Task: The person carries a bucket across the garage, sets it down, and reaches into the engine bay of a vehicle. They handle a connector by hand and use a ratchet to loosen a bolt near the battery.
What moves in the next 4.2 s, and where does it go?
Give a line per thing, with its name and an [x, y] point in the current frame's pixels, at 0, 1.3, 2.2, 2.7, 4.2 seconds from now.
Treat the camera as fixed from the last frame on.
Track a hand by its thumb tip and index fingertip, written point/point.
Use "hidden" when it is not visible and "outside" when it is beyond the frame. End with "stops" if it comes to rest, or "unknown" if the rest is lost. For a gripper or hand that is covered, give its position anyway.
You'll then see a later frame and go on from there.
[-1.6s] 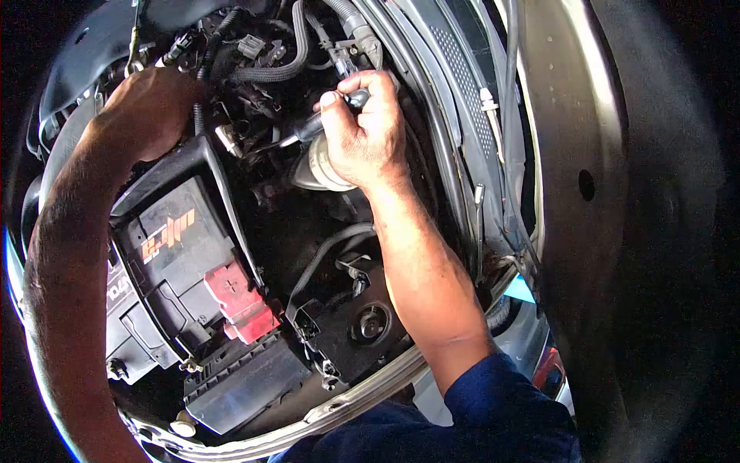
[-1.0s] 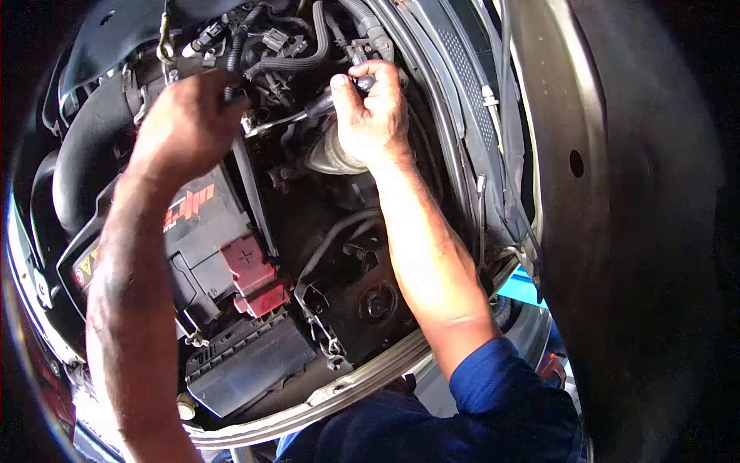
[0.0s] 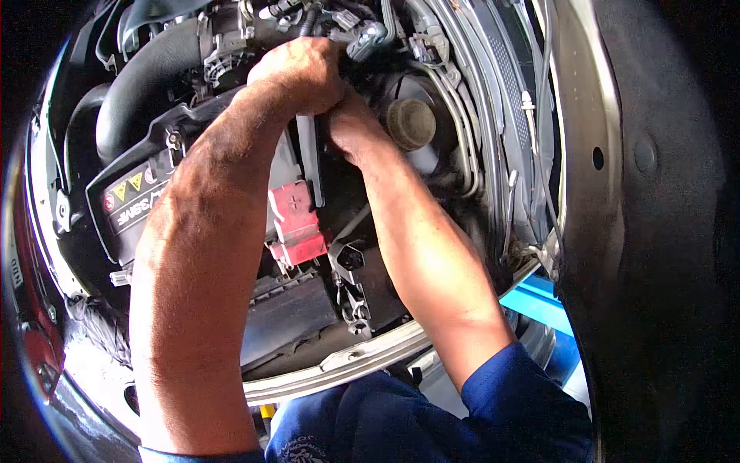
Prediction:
ratchet wrench with black grip: [361, 49] [387, 75] [362, 67] [371, 73] [377, 76]
left hand: [331, 82]/[330, 65] [74, 241]/[49, 248] stops
right hand: [314, 100]/[309, 87] [313, 85]/[313, 88] [317, 82]/[325, 76] [311, 88]/[329, 74] [342, 77]/[331, 88]

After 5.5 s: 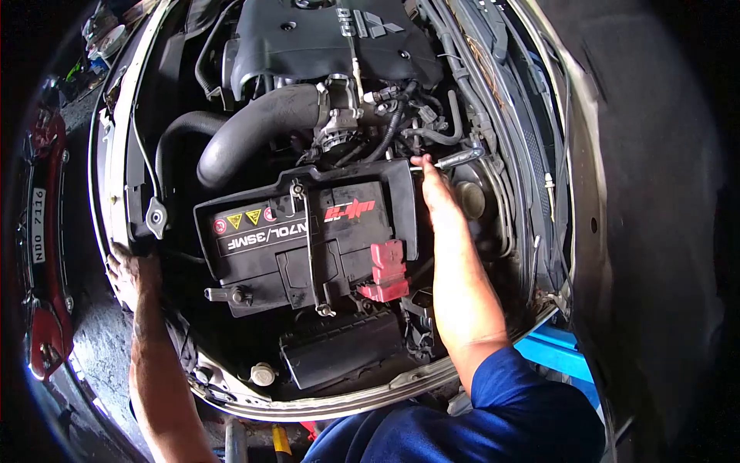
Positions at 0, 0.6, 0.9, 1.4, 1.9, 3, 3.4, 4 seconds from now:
ratchet wrench with black grip: [449, 161] [454, 159] [458, 156] [450, 156] hidden [434, 154] [439, 153] [442, 155]
right hand: [428, 156]/[416, 162] [438, 153]/[420, 157] [448, 149]/[423, 159] [444, 146]/[421, 155] [443, 143]/[436, 141] [440, 148]/[425, 148] [436, 149]/[421, 154] [443, 147]/[424, 155]

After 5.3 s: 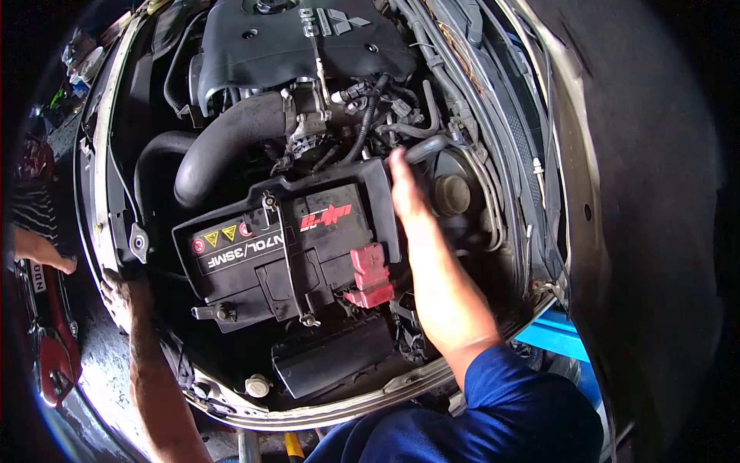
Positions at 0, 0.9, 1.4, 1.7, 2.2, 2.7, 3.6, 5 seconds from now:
ratchet wrench with black grip: [415, 154] [435, 158] [413, 156] [426, 155] [420, 166] [428, 165] [426, 167] [419, 169]
right hand: [412, 145]/[397, 155] [416, 143]/[395, 155] [409, 146]/[391, 160] [404, 152]/[388, 156] [376, 171]/[368, 167] [368, 169]/[357, 175] [356, 177]/[352, 177] [354, 178]/[349, 177]

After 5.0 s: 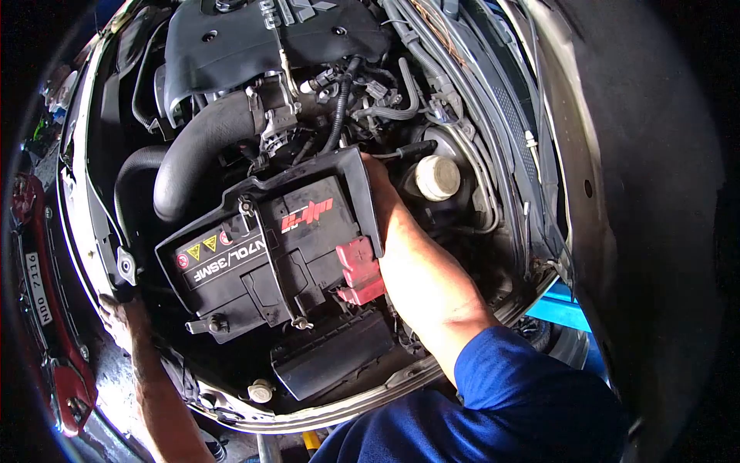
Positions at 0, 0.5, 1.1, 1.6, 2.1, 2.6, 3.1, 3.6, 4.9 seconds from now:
ratchet wrench with black grip: [404, 152] [404, 147] [412, 141] [404, 149] [386, 153] [407, 150] [404, 145] [391, 146] [416, 140]
right hand: [336, 169]/[331, 168] [340, 165]/[338, 164] [355, 157]/[359, 157] [366, 143]/[366, 136] [365, 145]/[362, 139] [388, 136]/[366, 141] [376, 137]/[362, 139] [367, 136]/[356, 136] [389, 133]/[367, 140]

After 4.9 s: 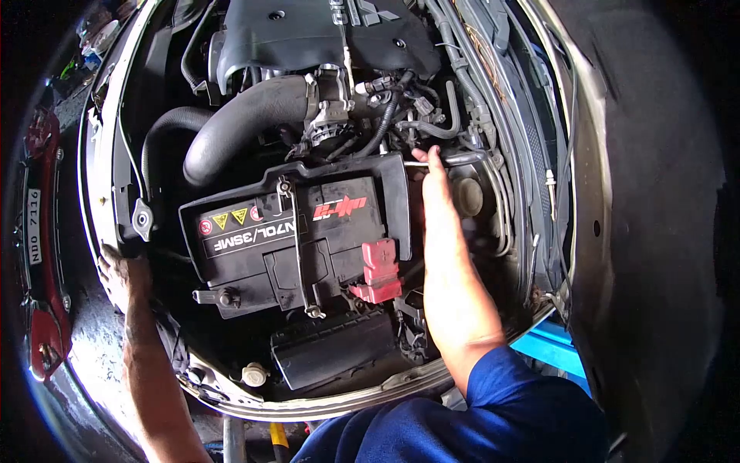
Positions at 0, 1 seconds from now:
ratchet wrench with black grip: [451, 160] [457, 143]
right hand: [429, 148]/[405, 150] [442, 145]/[442, 139]

